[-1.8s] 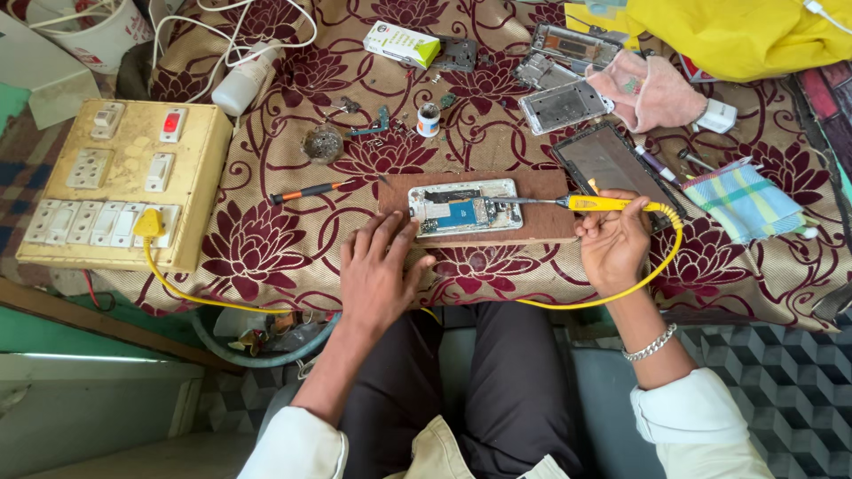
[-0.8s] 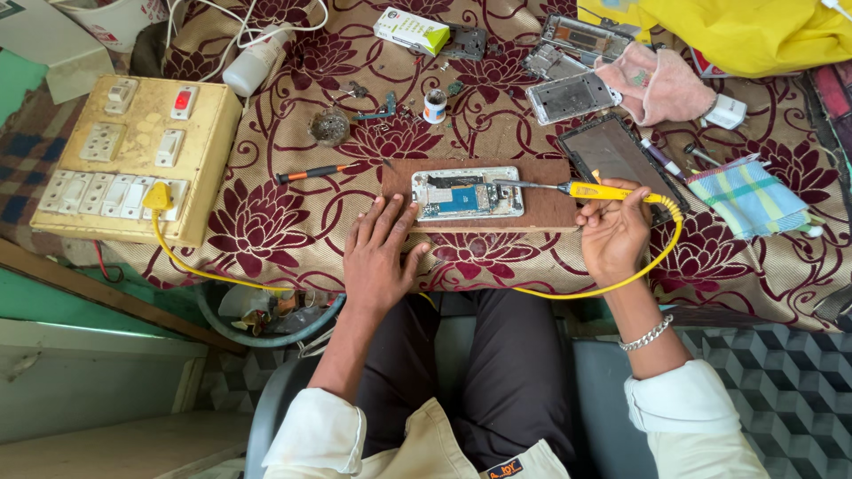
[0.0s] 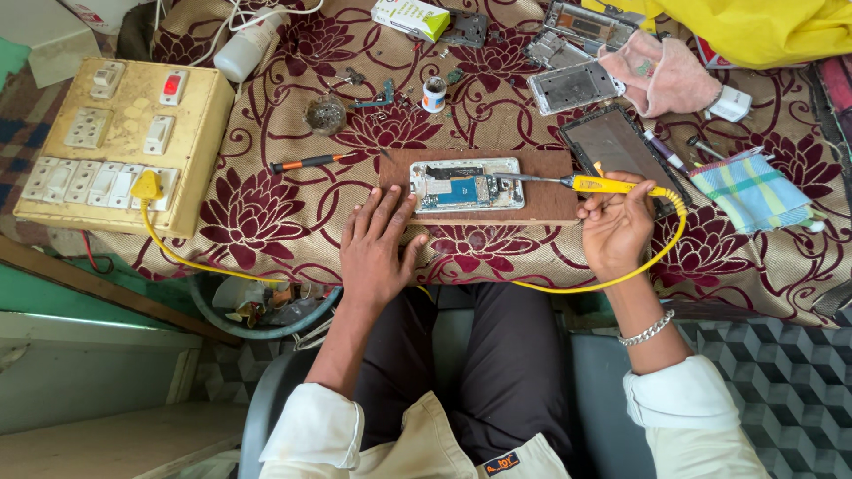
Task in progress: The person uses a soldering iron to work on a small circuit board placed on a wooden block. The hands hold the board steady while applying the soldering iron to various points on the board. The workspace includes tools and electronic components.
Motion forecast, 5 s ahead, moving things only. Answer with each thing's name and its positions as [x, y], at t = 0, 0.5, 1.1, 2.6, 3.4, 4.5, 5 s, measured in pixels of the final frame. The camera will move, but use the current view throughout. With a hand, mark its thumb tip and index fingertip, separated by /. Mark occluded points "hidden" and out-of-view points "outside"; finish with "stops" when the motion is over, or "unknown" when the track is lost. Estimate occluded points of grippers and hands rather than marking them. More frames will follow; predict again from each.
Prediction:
left hand: [423, 235]/[410, 194] [423, 234]/[410, 193] [424, 233]/[411, 193] [450, 223]/[422, 157] [448, 218]/[424, 171] stops

